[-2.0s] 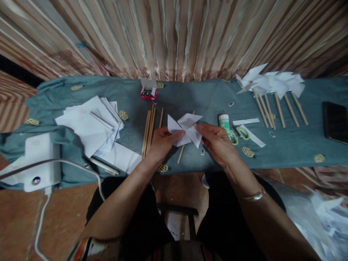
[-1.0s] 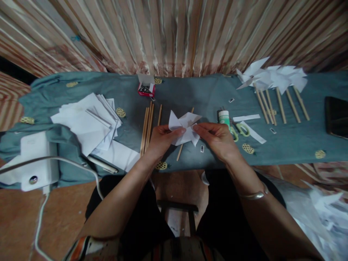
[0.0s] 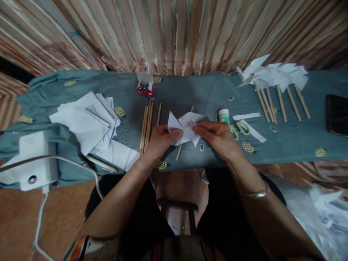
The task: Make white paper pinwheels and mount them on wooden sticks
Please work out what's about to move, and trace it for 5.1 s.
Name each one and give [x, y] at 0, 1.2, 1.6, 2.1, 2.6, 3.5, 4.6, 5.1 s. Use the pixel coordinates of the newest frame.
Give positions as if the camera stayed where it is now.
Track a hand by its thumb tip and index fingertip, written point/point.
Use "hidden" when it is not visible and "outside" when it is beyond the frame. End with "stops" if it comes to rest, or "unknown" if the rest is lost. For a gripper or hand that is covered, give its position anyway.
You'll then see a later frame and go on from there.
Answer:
right hand: [192, 129]/[189, 132] [192, 131]/[190, 135] [191, 132]/[189, 134] [198, 124]/[196, 125] [186, 128]/[189, 126] [188, 125]/[190, 125] [186, 128]/[189, 128] [189, 126]/[192, 123]

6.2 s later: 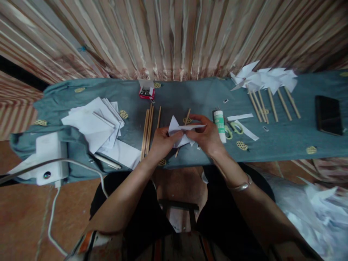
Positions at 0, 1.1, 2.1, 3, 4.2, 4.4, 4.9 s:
white paper pinwheel: [183, 132] [191, 133] stops
left hand: [186, 131]/[182, 135] [176, 138]/[185, 137] [187, 138]/[187, 137] [187, 137]/[187, 137] [188, 136]/[187, 135] [189, 136]/[185, 129] [193, 137]/[179, 116]
right hand: [184, 132]/[187, 118] [192, 134]/[193, 123] [190, 136]/[194, 124] [189, 137]/[193, 126] stops

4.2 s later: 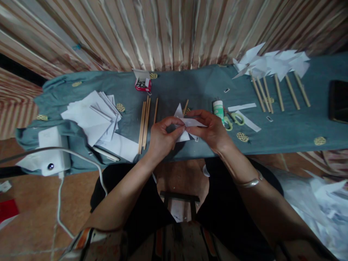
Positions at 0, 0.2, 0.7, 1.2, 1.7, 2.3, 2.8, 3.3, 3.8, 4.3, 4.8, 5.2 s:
white paper pinwheel: [185, 125] [186, 124] [186, 124] [185, 125] [184, 126] [185, 126] [166, 116] [170, 117] stops
small metal thumbtack: hidden hidden hidden hidden hidden hidden [197, 122] [194, 125] [192, 128] [190, 130] hidden hidden
left hand: [184, 127]/[183, 126] [185, 127]/[181, 120] [189, 128]/[174, 107] [188, 128]/[177, 108] [188, 129]/[177, 111] [188, 129]/[178, 113] [170, 118]/[164, 110] [172, 117]/[170, 115] stops
right hand: [184, 130]/[187, 117] [184, 129]/[187, 116] [186, 130]/[189, 116] [185, 130]/[189, 117] [184, 129]/[190, 115] [183, 129]/[189, 118] [210, 114]/[208, 112] [196, 123]/[192, 127] [187, 132]/[184, 136] [194, 131]/[190, 130] [185, 134]/[184, 137] [192, 132]/[187, 133]

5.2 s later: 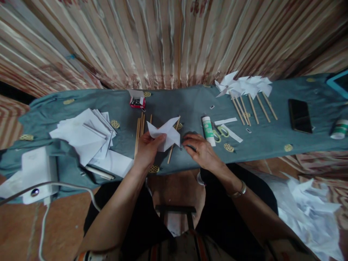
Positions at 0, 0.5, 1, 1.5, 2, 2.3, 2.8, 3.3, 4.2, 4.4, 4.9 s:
white paper pinwheel: [165, 133] [166, 135] [174, 136] [177, 137] [178, 137] stops
left hand: [168, 135]/[164, 132] [169, 136]/[165, 134] [178, 137]/[173, 133] [182, 139]/[177, 135] [183, 138]/[177, 135] [183, 139]/[178, 135] [183, 139]/[178, 136] [184, 140]/[179, 136] [184, 141]/[181, 138] [184, 141]/[180, 137] [185, 140]/[178, 136]
right hand: [185, 146]/[181, 147] [184, 150]/[181, 156] [183, 142]/[182, 141] [182, 139]/[184, 139] [183, 141]/[184, 140] [184, 140]/[184, 140] [184, 142]/[186, 138] [185, 142]/[185, 139] [185, 143]/[184, 142] [183, 142]/[183, 142] [182, 141]/[185, 141]

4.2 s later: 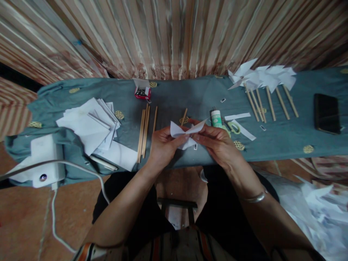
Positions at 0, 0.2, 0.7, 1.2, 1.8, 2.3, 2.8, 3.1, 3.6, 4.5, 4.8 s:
right hand: [192, 137]/[191, 136] [190, 136]/[190, 136] [189, 135]/[192, 135] [189, 136]/[191, 133] [187, 139]/[188, 137] stops

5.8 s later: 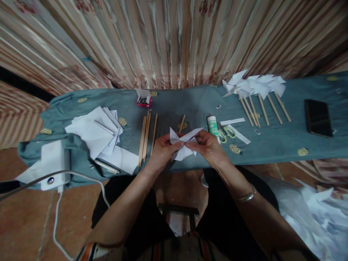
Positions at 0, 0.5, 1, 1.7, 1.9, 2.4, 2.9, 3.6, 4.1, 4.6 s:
white paper pinwheel: [184, 142] [184, 142] [183, 142] [183, 143] [185, 143] [193, 144] [192, 148] [195, 154] [194, 158] [194, 157]
wooden stick: [178, 138] [178, 138] [178, 138] [178, 138] [178, 138] [178, 138] [174, 140] [185, 158] [189, 162] [185, 156]
small metal thumbtack: [185, 143] [184, 142] [184, 143] [184, 144] [186, 143] [194, 145] [193, 149] [196, 155] [196, 159] [196, 158]
left hand: [187, 144]/[183, 137] [187, 144]/[182, 136] [186, 144]/[182, 137] [187, 144]/[183, 137] [190, 144]/[185, 138] [176, 129]/[179, 126] [179, 131]/[183, 126] [194, 151]/[188, 148] [199, 148]/[197, 146] [197, 143]/[196, 145]
right hand: [184, 143]/[186, 137] [184, 143]/[186, 137] [184, 144]/[187, 138] [184, 145]/[187, 139] [185, 145]/[189, 138] [195, 148]/[199, 140] [194, 151]/[196, 143] [198, 160]/[197, 148] [197, 162]/[200, 153] [197, 158]/[200, 152]

